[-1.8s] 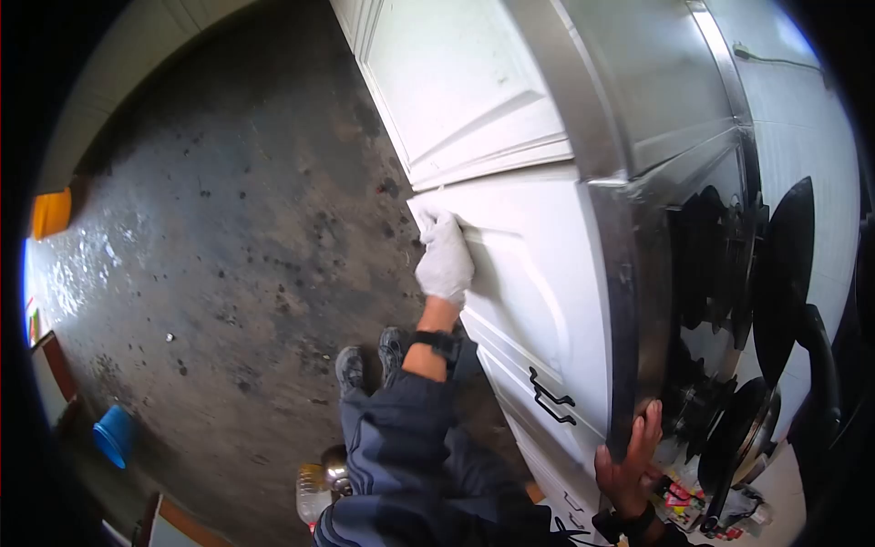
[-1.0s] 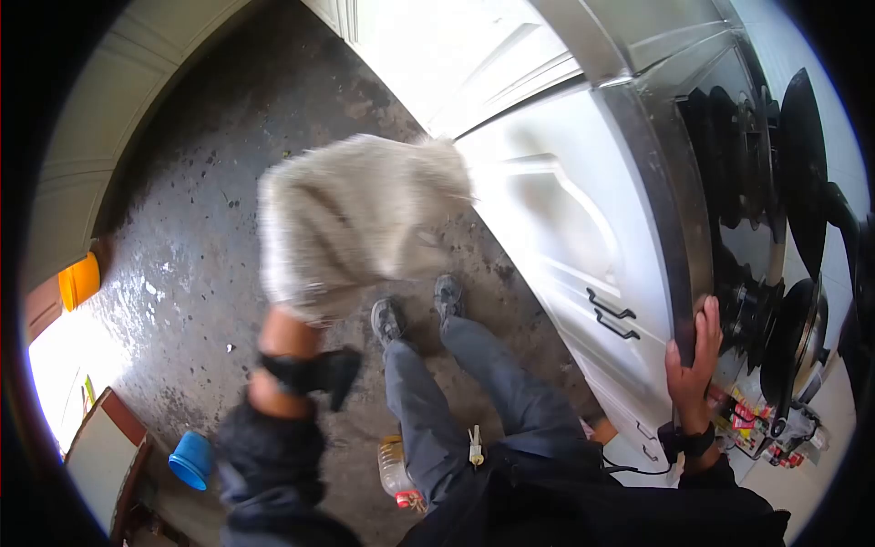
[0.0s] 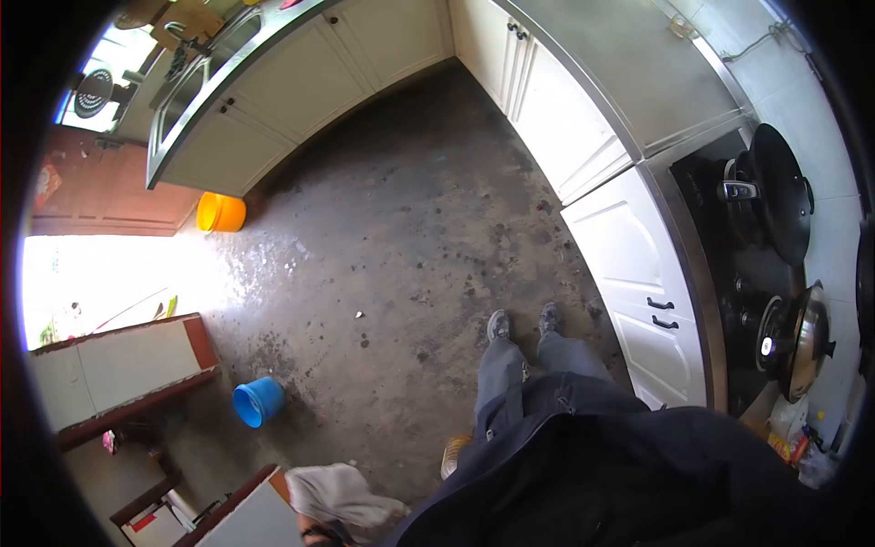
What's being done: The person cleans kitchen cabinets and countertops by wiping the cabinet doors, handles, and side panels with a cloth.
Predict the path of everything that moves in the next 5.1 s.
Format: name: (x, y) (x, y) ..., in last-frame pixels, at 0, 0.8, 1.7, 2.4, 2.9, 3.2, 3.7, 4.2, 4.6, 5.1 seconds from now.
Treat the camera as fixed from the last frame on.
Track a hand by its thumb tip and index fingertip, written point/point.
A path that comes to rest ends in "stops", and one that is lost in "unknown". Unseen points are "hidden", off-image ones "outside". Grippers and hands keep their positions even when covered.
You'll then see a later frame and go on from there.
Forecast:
off-white cleaning cloth: (336, 495) (487, 156) (571, 232) (612, 231) (608, 225) (603, 221) (595, 221) (575, 220) (568, 208) (582, 252)
left hand: (273, 426)/(275, 413) (465, 147)/(459, 133) (584, 226)/(579, 222) (610, 253)/(608, 246) (624, 237)/(623, 228) (624, 247)/(623, 238) (612, 228)/(610, 219) (595, 210)/(592, 201) (604, 240)/(601, 231) (609, 250)/(606, 240)
right hand: (618, 464)/(614, 468) (614, 475)/(609, 481) (591, 331)/(594, 325) (597, 326)/(600, 320) (599, 327)/(602, 321) (603, 331)/(606, 325) (607, 335)/(609, 329) (601, 328)/(604, 322) stops

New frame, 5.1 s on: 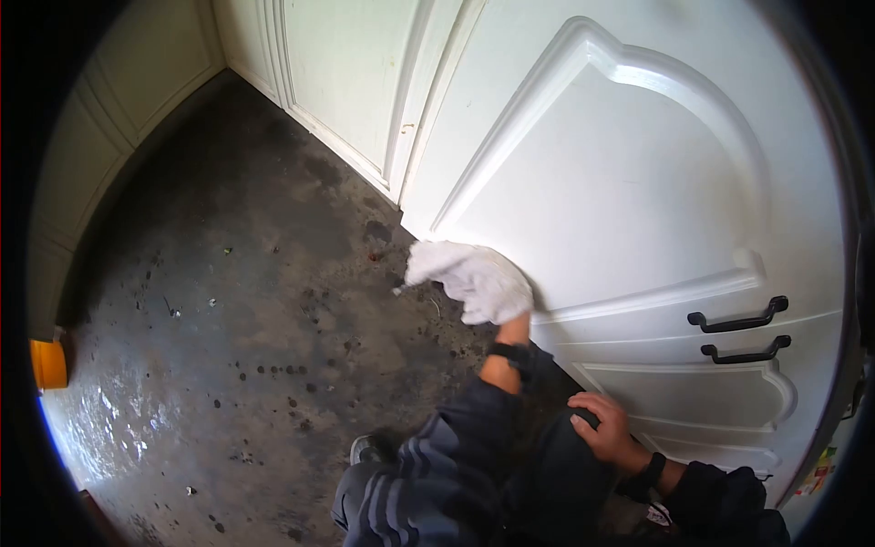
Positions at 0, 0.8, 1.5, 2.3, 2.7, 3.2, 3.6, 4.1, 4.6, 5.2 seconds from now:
off-white cleaning cloth: (473, 279) (505, 301) (525, 250) (504, 223) (602, 225) (622, 189) (726, 240) (608, 40) (619, 85) outside
left hand: (536, 245)/(517, 229) (548, 267)/(526, 249) (600, 245)/(575, 222) (556, 217)/(533, 199) (645, 256)/(629, 230) (649, 256)/(642, 234) (742, 250)/(725, 224) (629, 41)/(596, 28) (638, 36)/outside outside
right hand: (574, 419)/(574, 405) (579, 420)/(577, 405) (581, 413)/(580, 399) (587, 407)/(585, 394) (587, 406)/(583, 395) (593, 409)/(590, 396) (587, 409)/(582, 397) (604, 418)/(602, 407) (593, 413)/(591, 402) (614, 419)/(611, 409)

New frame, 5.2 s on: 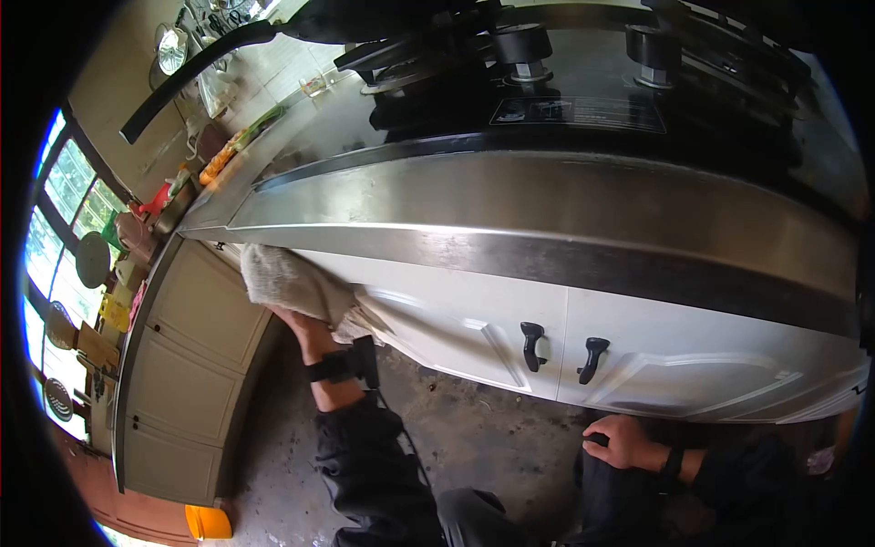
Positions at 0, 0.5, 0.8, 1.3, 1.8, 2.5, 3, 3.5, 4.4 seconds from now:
off-white cleaning cloth: (301, 289) (532, 310) (317, 283) (299, 271) (408, 354) (400, 316) (416, 347) (444, 374) (490, 403)
left hand: (285, 248)/(265, 241) (464, 282)/(449, 256) (293, 264)/(289, 252) (277, 277)/(270, 263) (400, 337)/(394, 331) (414, 343)/(409, 336) (419, 348)/(415, 341) (460, 386)/(457, 376) (517, 385)/(514, 369)
right hand: (586, 447)/(590, 437) (560, 449)/(562, 438) (570, 446)/(573, 436) (580, 444)/(581, 434) (556, 453)/(556, 443) (535, 450)/(535, 441) (536, 453)/(536, 442) (532, 452)/(531, 442) (593, 446)/(592, 436)

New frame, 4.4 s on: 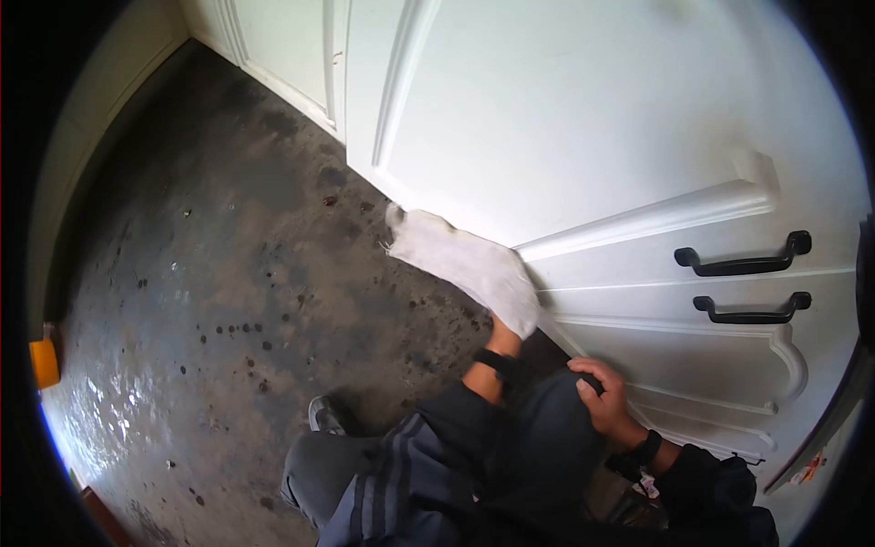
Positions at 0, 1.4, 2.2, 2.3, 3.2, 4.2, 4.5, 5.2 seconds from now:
off-white cleaning cloth: (468, 267) (530, 226) (550, 192) (580, 131) (609, 220) (450, 92) (539, 37) outside
left hand: (533, 261)/(529, 235) (560, 228)/(562, 204) (578, 236)/(587, 217) (586, 212)/(599, 200) (607, 259)/(618, 225) (519, 129)/(517, 105) (596, 87)/(592, 64) outside
right hand: (580, 384)/(577, 370) (582, 382)/(579, 366) (574, 376)/(571, 360) (576, 376)/(574, 360) (559, 364)/(558, 349) (563, 365)/(558, 347) (557, 366)/(551, 351) (570, 367)/(567, 355)

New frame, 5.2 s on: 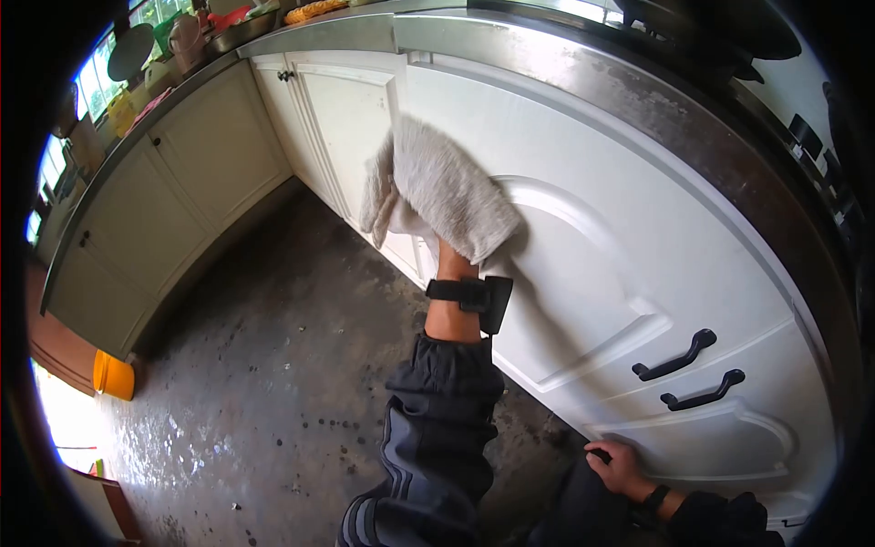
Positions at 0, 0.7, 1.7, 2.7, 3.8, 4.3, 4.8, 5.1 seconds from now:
off-white cleaning cloth: (437, 189) (407, 207) (357, 228) (395, 274) (416, 296) (427, 302) (433, 309) (426, 302)
left hand: (506, 210)/(503, 196) (394, 326)/(393, 318) (371, 250)/(371, 249) (395, 258)/(396, 259) (422, 283)/(419, 283) (431, 294)/(425, 288) (417, 305)/(422, 294) (411, 296)/(411, 284)
right hand: (589, 459)/(590, 451) (518, 444)/(520, 433) (727, 121)/(756, 58) (752, 139)/(817, 113) (416, 358)/(423, 347) (409, 341)/(415, 331) (436, 347)/(442, 339) (440, 345)/(444, 338)

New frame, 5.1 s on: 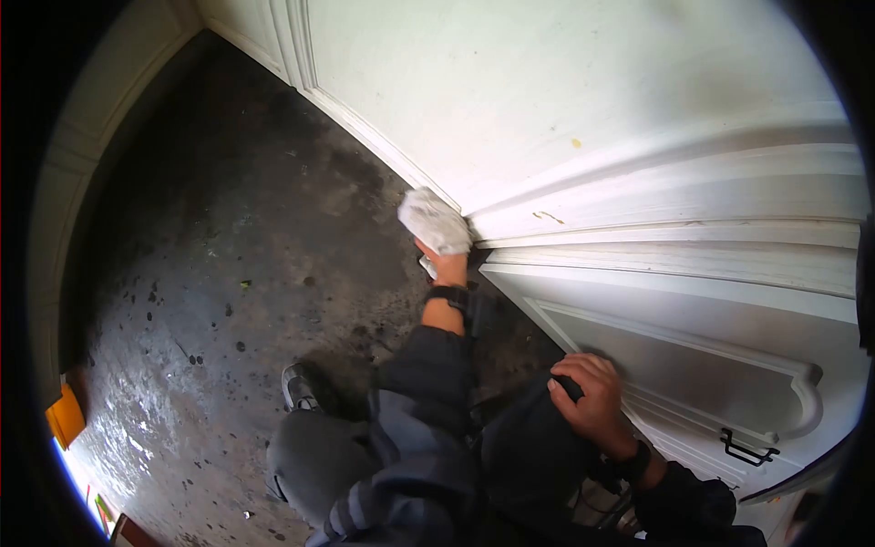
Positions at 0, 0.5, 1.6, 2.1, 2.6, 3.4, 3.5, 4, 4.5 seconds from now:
off-white cleaning cloth: (433, 223) (449, 237) (447, 244) (450, 248) (449, 237) (444, 235) (422, 218) (436, 211) (361, 144)
left hand: (410, 212)/(408, 192) (453, 223)/(439, 212) (467, 246)/(458, 238) (476, 242)/(462, 236) (455, 227)/(441, 223) (417, 232)/(430, 209) (409, 207)/(415, 191) (444, 207)/(434, 194) (366, 138)/(358, 128)
right hand: (555, 383)/(560, 374) (550, 362)/(554, 353) (545, 362)/(548, 355) (550, 370)/(552, 364) (555, 370)/(556, 365) (562, 372)/(564, 368) (562, 375)/(564, 371) (571, 376)/(573, 373) (557, 376)/(560, 371)

